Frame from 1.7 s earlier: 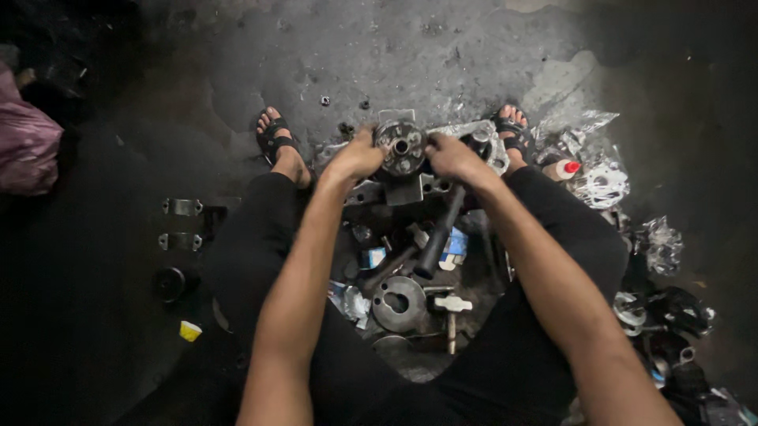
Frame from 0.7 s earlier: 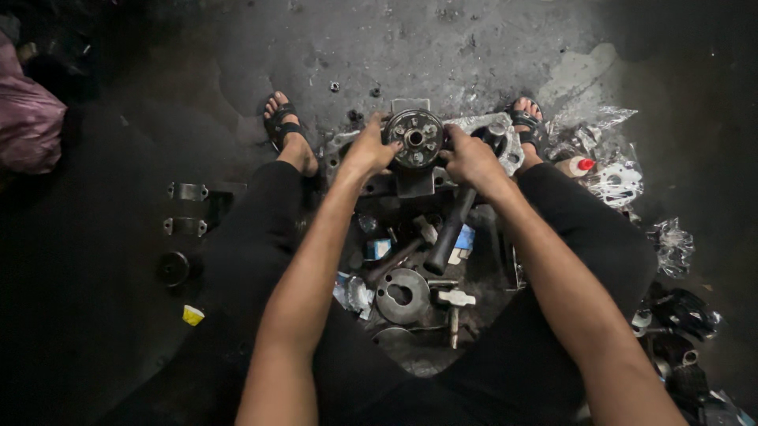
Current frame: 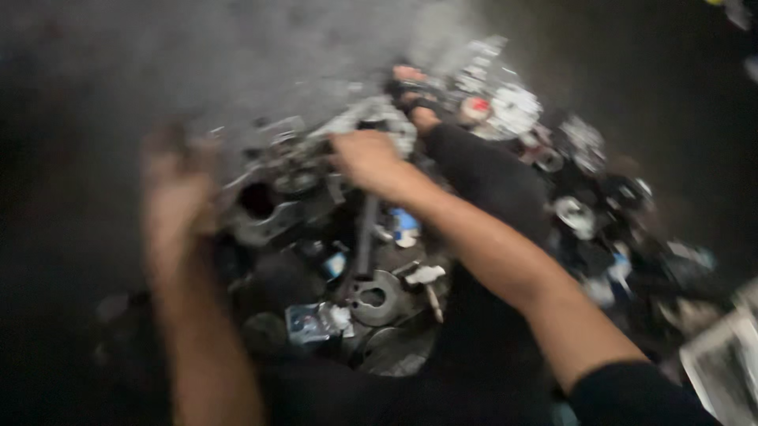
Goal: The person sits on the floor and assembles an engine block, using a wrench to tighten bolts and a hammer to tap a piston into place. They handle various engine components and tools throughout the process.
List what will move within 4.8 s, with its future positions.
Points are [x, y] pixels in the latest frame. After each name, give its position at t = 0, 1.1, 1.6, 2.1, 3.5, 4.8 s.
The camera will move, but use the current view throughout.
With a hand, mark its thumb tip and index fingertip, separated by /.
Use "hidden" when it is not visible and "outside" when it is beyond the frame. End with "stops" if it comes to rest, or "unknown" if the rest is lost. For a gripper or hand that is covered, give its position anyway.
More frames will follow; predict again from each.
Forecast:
large black-handled sledgehammer: [370, 207] [370, 207] [370, 207] [370, 207] [360, 181] [357, 137]
blue-handled screwdriver punch: hidden hidden [621, 194] [297, 99] [260, 132] [292, 132]
right hand: [327, 163]/[330, 137] [530, 233]/[530, 220] [612, 183]/[610, 177] [379, 65]/[386, 5] [363, 154]/[367, 137] [360, 177]/[359, 159]

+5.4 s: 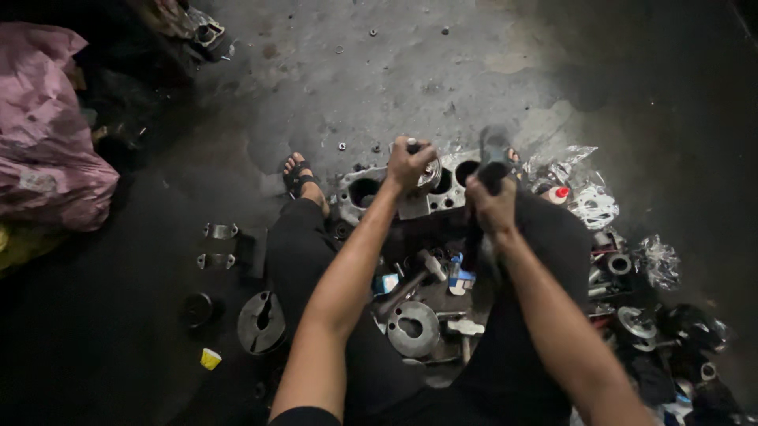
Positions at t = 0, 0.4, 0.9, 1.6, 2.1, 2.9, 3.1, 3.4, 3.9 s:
large black-handled sledgehammer: [484, 199] [455, 229] [458, 234] [456, 239] stops
blue-handled screwdriver punch: [413, 150] [406, 146] [361, 147] [359, 179] [360, 179] [379, 133] [398, 147] [399, 145] [407, 145]
left hand: [434, 149]/[429, 163] [424, 148]/[423, 153] [379, 143]/[369, 138] [407, 165]/[378, 164] [412, 165]/[378, 166] [404, 124]/[406, 135] [415, 142]/[422, 151] [417, 138]/[422, 148] [428, 141]/[429, 151]
right hand: [469, 176]/[472, 181] [437, 217]/[437, 217] [445, 198]/[446, 207] [450, 205]/[451, 214] [448, 205]/[447, 215] stops

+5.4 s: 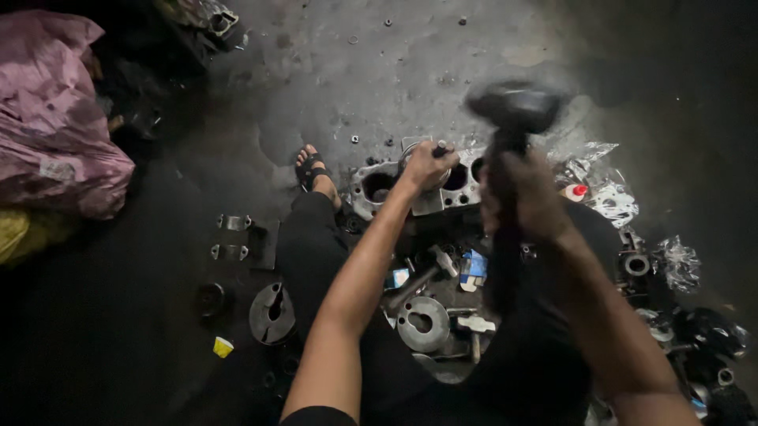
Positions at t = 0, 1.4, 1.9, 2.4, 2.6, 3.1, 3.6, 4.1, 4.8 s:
round metal gear assembly: [436, 164] [436, 164] [436, 164] [434, 166] [432, 165] [429, 148] [430, 161] stops
large black-handled sledgehammer: [508, 183] [494, 193] [475, 217] [490, 223] [490, 226] [492, 224] [490, 229] stops
blue-handled screwdriver punch: [437, 153] [430, 155] [427, 143] [401, 152] [399, 158] [390, 149] [381, 164] [380, 153] [430, 146]
left hand: [455, 155]/[448, 158] [451, 157]/[445, 159] [440, 144]/[434, 157] [428, 163]/[405, 140] [430, 163]/[399, 155] [420, 148]/[389, 154] [422, 164]/[392, 164] [419, 144]/[390, 148] [451, 145]/[445, 152]
right hand: [503, 153]/[490, 160] [489, 172]/[485, 174] [454, 209]/[452, 200] [478, 188]/[478, 190] [485, 188]/[487, 190] [490, 188]/[491, 195] [483, 188]/[485, 197] [481, 191]/[483, 199] [479, 193]/[483, 203]

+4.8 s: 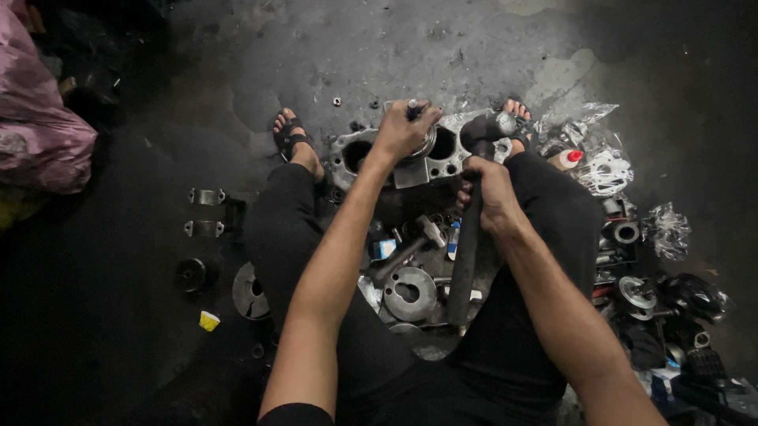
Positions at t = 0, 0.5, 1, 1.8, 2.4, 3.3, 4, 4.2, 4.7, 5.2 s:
round metal gear assembly: [417, 138] [417, 138] [417, 138] [417, 138] [411, 133] [408, 136] [398, 140] stops
large black-handled sledgehammer: [474, 207] [590, 167] [479, 211] [473, 180] [485, 183] [483, 191] [482, 190] [480, 191] [482, 192] [622, 137]
blue-handled screwdriver punch: [412, 112] [424, 127] [421, 124] [417, 120] [389, 110] [384, 122] [381, 93] [396, 109] [403, 110] [423, 128]
left hand: [436, 110]/[429, 119] [444, 130]/[434, 135] [441, 127]/[439, 127] [442, 127]/[432, 127] [405, 129]/[391, 99] [408, 131]/[376, 128] [407, 89]/[408, 105] [416, 103]/[422, 115] [424, 108]/[421, 124] [445, 129]/[438, 131]
right hand: [465, 165]/[470, 176] [548, 176]/[577, 150] [446, 173]/[438, 153] [453, 155]/[460, 150] [459, 162]/[465, 151] [465, 158]/[471, 150] [467, 157]/[471, 149] [465, 158]/[471, 148] [464, 160]/[468, 150] [708, 168]/[604, 110]

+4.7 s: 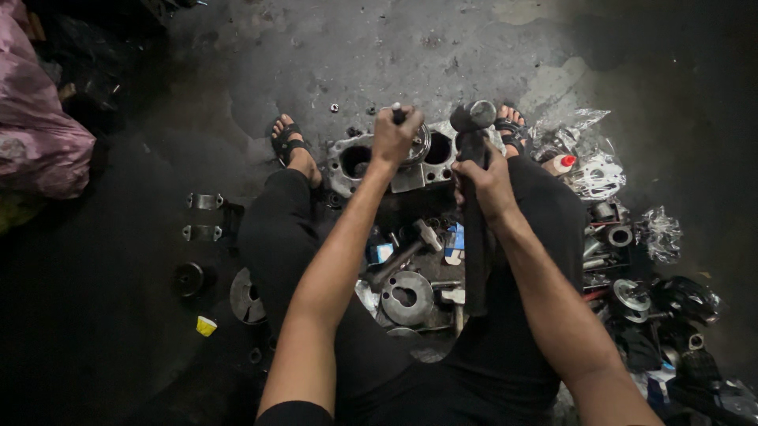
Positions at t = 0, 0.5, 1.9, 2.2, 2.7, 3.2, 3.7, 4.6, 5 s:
large black-handled sledgehammer: [475, 195] [605, 138] [461, 212] [469, 165] [459, 179] [460, 184] [454, 184] [447, 187] [448, 189]
blue-handled screwdriver punch: [398, 116] [417, 133] hidden [417, 131] [415, 133] stops
left hand: [418, 114]/[416, 129] [439, 134]/[433, 136] [439, 137]/[440, 134] [437, 136]/[432, 138] [431, 136]/[427, 141] [431, 138]/[428, 145] [433, 135]/[428, 139] [430, 133]/[430, 133] [429, 136]/[428, 140]
right hand: [457, 164]/[461, 154] [685, 167]/[587, 113] [429, 144]/[427, 158] [467, 137]/[454, 143] [447, 151]/[437, 160] [444, 148]/[436, 157] [452, 141]/[439, 153] [447, 144]/[431, 153] [441, 146]/[428, 151]

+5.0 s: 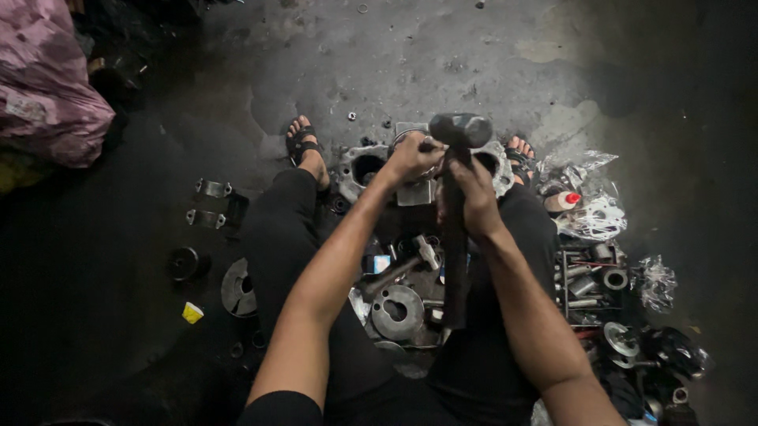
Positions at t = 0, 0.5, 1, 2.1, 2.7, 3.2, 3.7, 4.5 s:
round metal gear assembly: [404, 148] [404, 148] [421, 155] stops
large black-handled sledgehammer: [456, 207] [492, 207] [497, 210] [492, 208] [488, 208] [486, 209] [485, 198] [495, 186]
blue-handled screwdriver punch: [425, 148] [428, 139] [394, 140] [375, 149] [408, 128] [414, 132] [427, 140] [436, 142]
left hand: [442, 155]/[441, 159] [448, 149]/[437, 151] [415, 154]/[396, 129] [416, 153]/[384, 146] [429, 127]/[430, 138] [435, 133]/[435, 144] [450, 147]/[443, 146] [457, 145]/[451, 147]
right hand: [455, 164]/[441, 168] [505, 157]/[489, 164] [520, 162]/[497, 164] [509, 161]/[488, 163] [500, 164]/[484, 167] [495, 162]/[478, 167] [491, 166]/[479, 166] [494, 163]/[486, 165]

